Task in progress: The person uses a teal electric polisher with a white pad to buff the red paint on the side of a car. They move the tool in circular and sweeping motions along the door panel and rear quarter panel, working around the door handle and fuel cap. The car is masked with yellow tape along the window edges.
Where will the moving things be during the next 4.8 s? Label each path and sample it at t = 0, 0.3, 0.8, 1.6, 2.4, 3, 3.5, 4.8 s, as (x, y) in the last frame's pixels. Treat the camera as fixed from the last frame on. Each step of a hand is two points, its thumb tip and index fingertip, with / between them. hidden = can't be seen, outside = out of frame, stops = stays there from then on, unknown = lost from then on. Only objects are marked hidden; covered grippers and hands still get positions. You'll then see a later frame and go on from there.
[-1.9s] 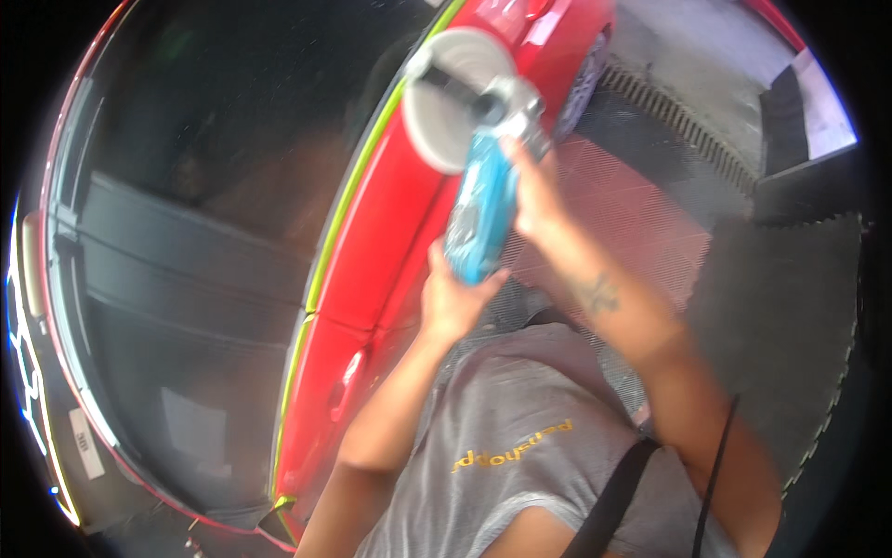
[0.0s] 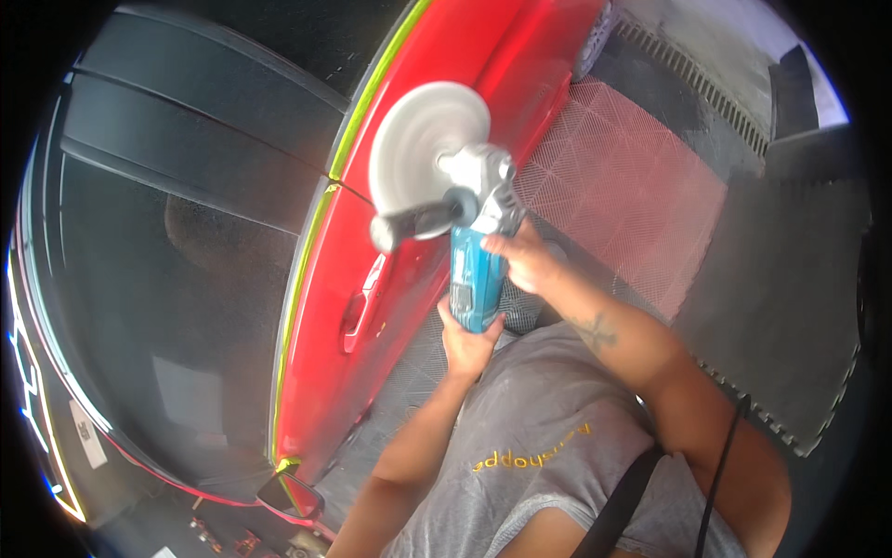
teal electric polisher with white pad: (475, 220) (453, 274) (465, 207) (457, 177) (426, 241) (421, 249) (460, 136) (456, 197)
left hand: (505, 310)/(455, 286) (479, 359)/(437, 338) (495, 317)/(445, 293) (455, 333)/(392, 285) (408, 391)/(346, 340) (400, 392)/(340, 343) (462, 287)/(411, 246) (485, 327)/(432, 296)
right hand: (487, 231)/(482, 191) (454, 299)/(455, 241) (466, 223)/(480, 174) (465, 196)/(452, 167) (445, 281)/(412, 249) (435, 290)/(408, 263) (462, 137)/(451, 135) (463, 215)/(454, 198)

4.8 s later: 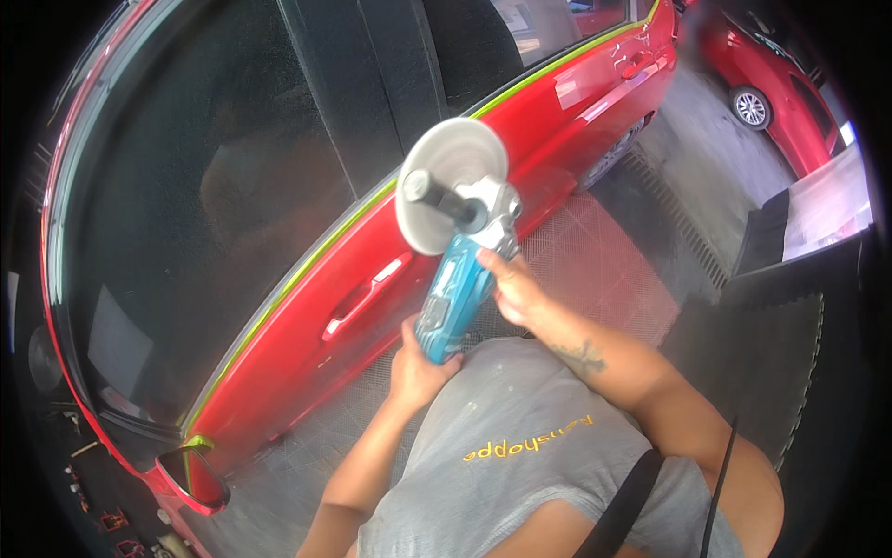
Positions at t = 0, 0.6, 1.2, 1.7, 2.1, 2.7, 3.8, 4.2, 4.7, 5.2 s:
teal electric polisher with white pad: (472, 237) (589, 103) (595, 119) (522, 198) (510, 198) (521, 184) (645, 66) (619, 76) (632, 65) (642, 52)
left hand: (457, 358)/(418, 317) (582, 215)/(535, 178) (573, 263)/(514, 204) (500, 355)/(443, 296) (474, 341)/(424, 272) (484, 336)/(435, 273) (617, 207)/(567, 107) (596, 203)/(554, 85) (613, 171)/(573, 60) (637, 172)/(584, 79)
right hand: (478, 251)/(469, 238) (607, 102)/(582, 109) (612, 121)/(583, 126) (549, 208)/(523, 191) (522, 211)/(503, 196) (530, 203)/(523, 169) (689, 85)/(642, 63) (672, 106)/(622, 82) (684, 94)/(633, 67) (689, 71)/(647, 51)

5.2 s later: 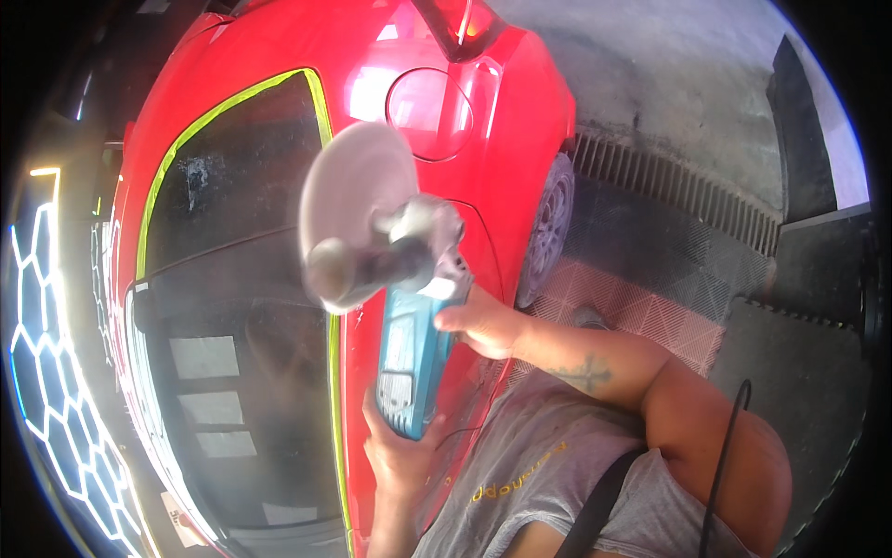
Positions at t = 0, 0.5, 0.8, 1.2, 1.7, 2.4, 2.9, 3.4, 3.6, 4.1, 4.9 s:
teal electric polisher with white pad: (415, 276) (412, 226) (403, 240) (382, 368) (387, 313) (355, 365) (362, 315) (368, 293) (359, 354) (393, 271) (354, 457)
left hand: (441, 424)/(373, 389) (479, 362)/(416, 339) (479, 371)/(415, 347) (446, 459)/(389, 436) (453, 430)/(386, 401) (402, 473)/(335, 449) (414, 445)/(339, 419) (422, 425)/(345, 398) (419, 461)/(349, 441) (465, 407)/(390, 383) (392, 533)/(339, 505)
right hand: (430, 328)/(406, 296) (401, 242)/(396, 223) (387, 256)/(384, 239) (375, 414)/(365, 370) (380, 346)/(373, 323) (378, 414)/(349, 377) (382, 369)/(353, 325) (389, 339)/(356, 306) (382, 408)/(358, 357) (399, 306)/(383, 285) (372, 500)/(350, 463)

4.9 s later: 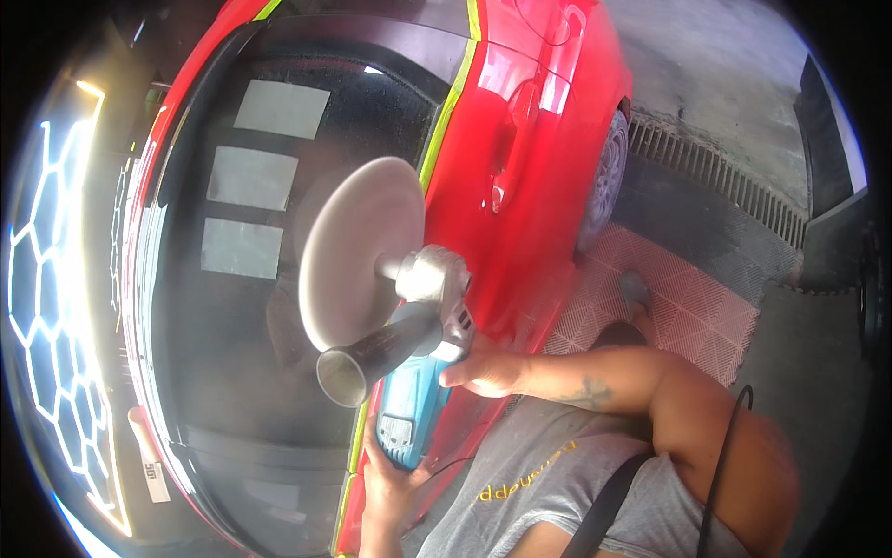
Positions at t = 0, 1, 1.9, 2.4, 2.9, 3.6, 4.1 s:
teal electric polisher with white pad: (415, 329) (435, 273) (508, 156) (477, 343) (476, 314) (486, 202) (519, 122)
left hand: (442, 457)/(370, 416) (463, 419)/(391, 373) (538, 322)/(467, 278) (497, 442)/(450, 411) (499, 435)/(444, 398) (507, 363)/(435, 315) (518, 288)/(443, 217)
right hand: (439, 380)/(409, 334) (464, 327)/(427, 286) (522, 164)/(490, 159) (488, 380)/(473, 341) (491, 350)/(468, 311) (507, 210)/(476, 191) (551, 115)/(501, 119)

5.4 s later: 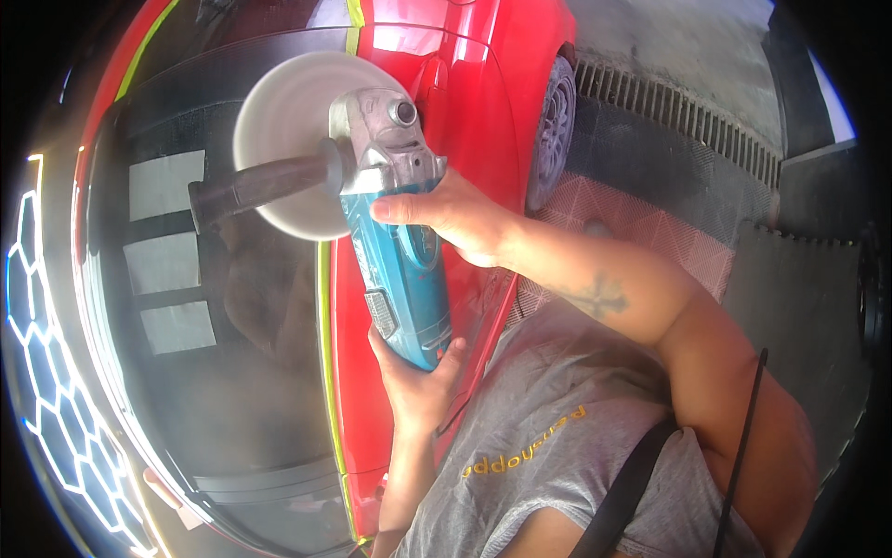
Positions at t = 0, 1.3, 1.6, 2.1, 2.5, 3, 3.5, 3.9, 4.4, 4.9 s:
teal electric polisher with white pad: (386, 191) (399, 131) (391, 159) (381, 286) (395, 295) (396, 237) (417, 350) (407, 344) (435, 268) (453, 267)
left hand: (460, 339)/(391, 309) (484, 308)/(397, 281) (475, 316)/(390, 285) (450, 400)/(385, 372) (456, 404)/(395, 376) (476, 361)/(406, 333) (464, 430)/(413, 408) (463, 422)/(416, 401) (527, 348)/(475, 331) (480, 325)/(458, 332)
right hand: (372, 214)/(360, 185) (398, 159)/(377, 136) (382, 162)/(367, 151) (376, 328)/(362, 282) (388, 335)/(377, 292) (394, 267)/(382, 232) (418, 394)/(405, 347) (411, 394)/(396, 346) (459, 356)/(446, 278) (541, 274)/(472, 211)

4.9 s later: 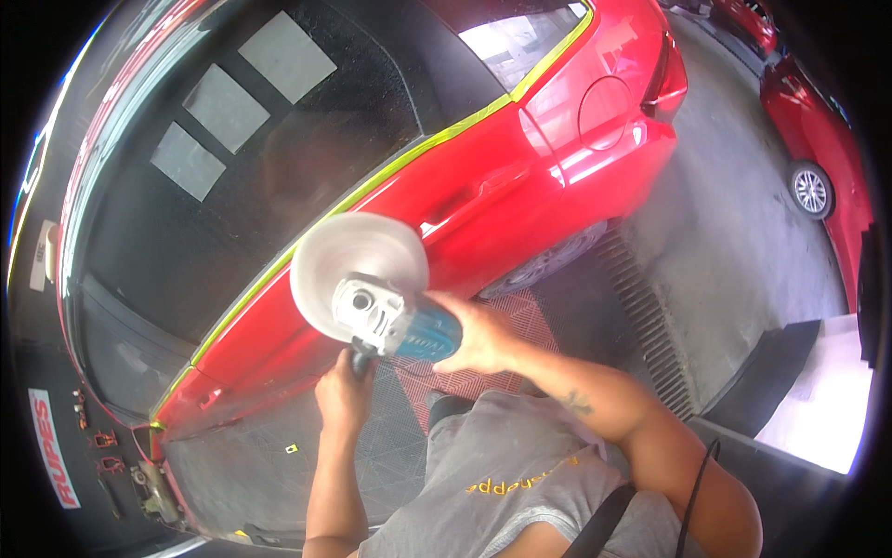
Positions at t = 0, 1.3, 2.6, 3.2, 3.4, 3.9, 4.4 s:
teal electric polisher with white pad: (387, 315) (537, 232) (590, 190) (566, 211) (623, 135) (592, 170) (592, 154)
left hand: (373, 366)/(355, 357) (535, 288)/(518, 285) (598, 238)/(581, 218) (580, 256)/(567, 237) (626, 192)/(612, 173) (595, 232)/(578, 214) (595, 219)/(580, 204)
right hand: (439, 370)/(432, 292) (626, 251)/(606, 206) (669, 196)/(651, 163) (661, 219)/(641, 183) (708, 186)/(691, 152) (682, 199)/(662, 163) (679, 175)/(657, 140)

